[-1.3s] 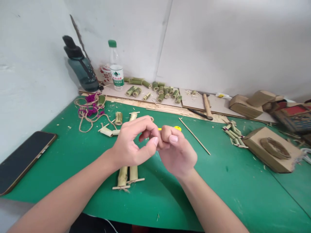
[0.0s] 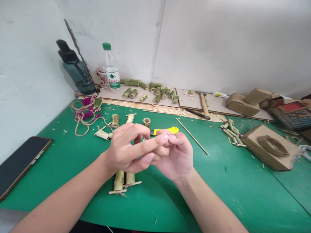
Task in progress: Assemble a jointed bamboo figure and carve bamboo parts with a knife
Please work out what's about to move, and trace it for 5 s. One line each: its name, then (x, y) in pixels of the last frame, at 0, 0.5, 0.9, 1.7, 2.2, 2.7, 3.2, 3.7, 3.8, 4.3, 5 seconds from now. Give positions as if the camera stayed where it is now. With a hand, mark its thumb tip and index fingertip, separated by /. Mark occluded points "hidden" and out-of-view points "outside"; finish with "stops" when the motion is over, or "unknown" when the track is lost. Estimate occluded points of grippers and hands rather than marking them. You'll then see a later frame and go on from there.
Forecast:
left hand: (151, 153)/(168, 138) (148, 157)/(164, 139) (147, 157)/(163, 138) (150, 145)/(162, 134) (150, 148)/(159, 141) (149, 151)/(163, 139) (149, 146)/(162, 120) (159, 134)/(164, 127) (158, 131)/(164, 129) (156, 129)/(162, 129) (151, 122)/(150, 128)
right hand: (168, 137)/(172, 144) (171, 136)/(173, 147) (169, 138)/(172, 149) (165, 138)/(170, 148) (168, 137)/(172, 148) (168, 137)/(173, 148) (168, 134)/(173, 146) (160, 136)/(168, 143) (159, 136)/(167, 144) (161, 134)/(166, 142) (156, 129)/(165, 140)

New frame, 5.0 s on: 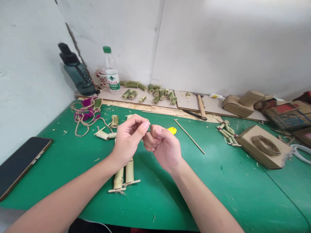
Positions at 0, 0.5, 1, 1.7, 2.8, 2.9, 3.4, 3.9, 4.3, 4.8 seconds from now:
yellow utility knife: (171, 131) (171, 131) (171, 131) (158, 131) (160, 126) (159, 126) (157, 127) (157, 126) (156, 129) (153, 129)
left hand: (150, 122)/(149, 128) (155, 127)/(155, 129) (150, 119)/(150, 126) (138, 114)/(137, 114) (141, 124)/(149, 123) stops
right hand: (155, 129)/(163, 140) (153, 124)/(155, 138) (152, 122)/(156, 138) (155, 133)/(154, 128) (156, 127)/(152, 126) (156, 127)/(152, 127) (155, 126)/(152, 127) (155, 127)/(152, 128) (154, 128)/(151, 129) (152, 128)/(150, 128)

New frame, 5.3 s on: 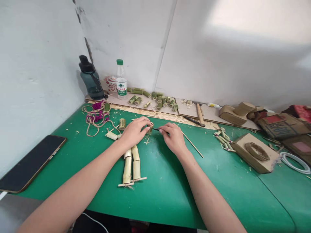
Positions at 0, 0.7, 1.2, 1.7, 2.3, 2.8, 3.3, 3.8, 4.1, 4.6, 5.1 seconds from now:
yellow utility knife: (160, 130) (161, 130) (160, 134) (161, 130) (160, 132) (160, 132) (161, 132) (165, 133) stops

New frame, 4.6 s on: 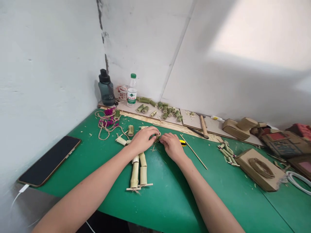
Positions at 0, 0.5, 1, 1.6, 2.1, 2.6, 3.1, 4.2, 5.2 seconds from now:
right hand: (163, 140)/(160, 143) (166, 141)/(163, 143) (167, 139)/(163, 141) (168, 138)/(164, 138) (167, 138)/(164, 138) (167, 139)/(163, 139) stops

